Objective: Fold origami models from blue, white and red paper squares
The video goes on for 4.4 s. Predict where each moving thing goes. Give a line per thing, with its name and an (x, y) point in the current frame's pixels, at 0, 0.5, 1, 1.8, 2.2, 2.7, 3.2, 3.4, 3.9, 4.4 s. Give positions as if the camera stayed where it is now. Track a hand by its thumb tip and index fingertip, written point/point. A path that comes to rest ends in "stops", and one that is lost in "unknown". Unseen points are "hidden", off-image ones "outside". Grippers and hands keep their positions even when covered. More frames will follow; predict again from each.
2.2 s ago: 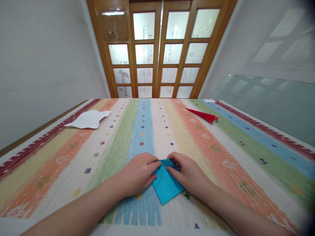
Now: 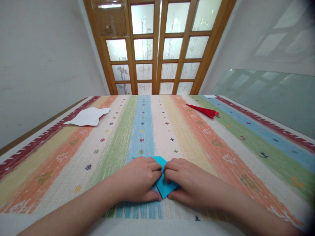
blue origami paper: (163, 177) (162, 171) (164, 170) (161, 164) stops
left hand: (162, 199)/(159, 183) (159, 177)/(166, 163) (161, 185)/(161, 180) (154, 163)/(158, 160) (155, 160)/(157, 150) (153, 157)/(157, 153) (152, 162)/(157, 165) (155, 165)/(159, 167) (156, 169)/(158, 170) (154, 164)/(153, 165)
right hand: (170, 192)/(172, 190) (170, 178)/(169, 176) (170, 173)/(167, 175) (168, 185)/(163, 189) (166, 187)/(162, 191) (165, 186)/(161, 190) (170, 169)/(162, 170) (169, 169)/(162, 171) (170, 169)/(168, 175) unknown

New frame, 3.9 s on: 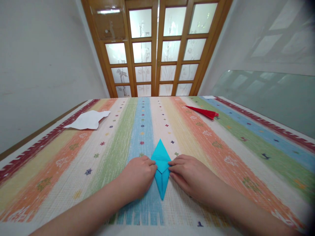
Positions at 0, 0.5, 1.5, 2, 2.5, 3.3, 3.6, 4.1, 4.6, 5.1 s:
left hand: (156, 173)/(158, 174) (155, 168)/(153, 169) (157, 167)/(160, 164) (159, 169)/(161, 155) (154, 167)/(159, 158) (149, 168)/(153, 169) (147, 165)/(152, 165) stops

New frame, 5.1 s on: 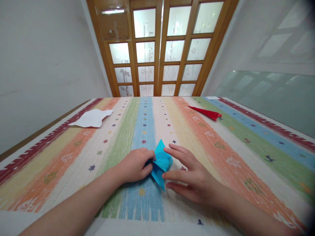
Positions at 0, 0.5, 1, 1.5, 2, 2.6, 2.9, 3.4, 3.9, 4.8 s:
blue origami paper: (161, 163) (161, 160) (160, 160) (162, 164) (164, 169) (166, 170) (167, 169) (170, 170) (165, 171) (164, 171)
left hand: (150, 166)/(155, 163) (149, 165)/(154, 162) (148, 160)/(153, 157) (151, 158)/(154, 157) (152, 152)/(157, 157) (147, 165)/(162, 156) (147, 163)/(161, 153) (156, 165)/(162, 154) (155, 159)/(157, 152) (159, 171)/(162, 162)
right hand: (170, 182)/(164, 177) (173, 179)/(165, 178) (173, 164)/(168, 167) (171, 164)/(170, 154) (172, 161)/(170, 160) (175, 159)/(168, 155) (174, 158)/(175, 162) (173, 159)/(174, 162) (169, 157)/(176, 166) (172, 173)/(168, 169)

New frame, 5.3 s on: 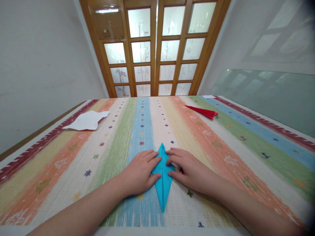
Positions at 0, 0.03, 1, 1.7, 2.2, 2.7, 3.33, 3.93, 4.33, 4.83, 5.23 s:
blue origami paper: (163, 174) (163, 174) (161, 180) (161, 180) (161, 180) (161, 179) (162, 179) (165, 186) (163, 180) stops
left hand: (160, 177)/(163, 159) (160, 177)/(162, 159) (155, 167)/(158, 155) (155, 164)/(158, 150) (155, 164)/(158, 150) (154, 165)/(156, 148) (158, 186)/(160, 158) (169, 218)/(172, 166) (161, 196)/(163, 184) (163, 203)/(154, 205) (151, 178)/(158, 181)
right hand: (171, 174)/(168, 168) (170, 173)/(168, 167) (168, 176)/(160, 174) (166, 177)/(158, 176) (167, 178)/(158, 177) (167, 179)/(158, 176) (167, 180)/(164, 178) (169, 181)/(164, 179) (173, 186)/(164, 179) (176, 191)/(164, 177) (171, 177)/(165, 175)

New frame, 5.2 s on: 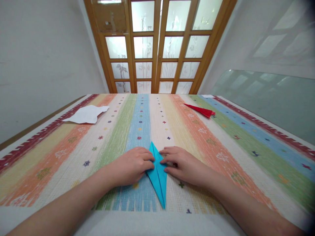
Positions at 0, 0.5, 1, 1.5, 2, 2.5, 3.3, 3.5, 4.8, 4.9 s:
blue origami paper: (157, 172) (158, 170) (163, 174) (162, 175) (161, 173) (160, 173) (159, 171) (159, 172) (156, 171) (156, 171)
left hand: (147, 169)/(153, 172) (151, 167)/(155, 169) (157, 175)/(157, 175) (158, 174)/(159, 167) (159, 174)/(154, 168) (157, 175)/(160, 173) (144, 174)/(153, 185) (142, 173)/(151, 185) (154, 165)/(156, 161) (153, 164)/(156, 161)
right hand: (165, 169)/(160, 167) (166, 164)/(162, 165) (163, 167)/(160, 168) (164, 166)/(159, 162) (162, 168)/(164, 169) (165, 178)/(162, 182) (171, 178)/(165, 185) (171, 179)/(165, 185) (163, 179)/(162, 184) (162, 177)/(162, 183)

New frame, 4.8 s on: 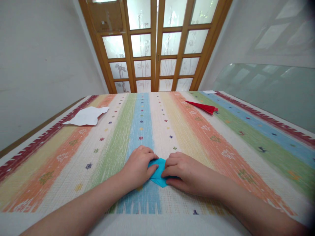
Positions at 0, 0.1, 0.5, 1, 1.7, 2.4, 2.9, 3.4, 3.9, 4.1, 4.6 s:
blue origami paper: (159, 172) (159, 172) (159, 173) (162, 173) (163, 173) (164, 173) (162, 172) (161, 164) (160, 166) (157, 160) (153, 152)
left hand: (157, 166)/(159, 162) (156, 165)/(159, 162) (155, 165)/(160, 166) (158, 176)/(162, 174) (159, 174)/(160, 172) (158, 174)/(160, 167) (160, 174)/(159, 165) (157, 169)/(158, 153) (153, 167)/(161, 150) (152, 163)/(159, 155) (157, 153)/(154, 143)
right hand: (167, 180)/(166, 186) (166, 179)/(167, 185) (165, 177)/(169, 184) (167, 176)/(167, 181) (166, 165)/(164, 164) (166, 166)/(169, 168) (166, 168)/(168, 168) (167, 166)/(166, 168) (172, 167)/(158, 158) (172, 163)/(164, 155) (171, 149)/(171, 136)

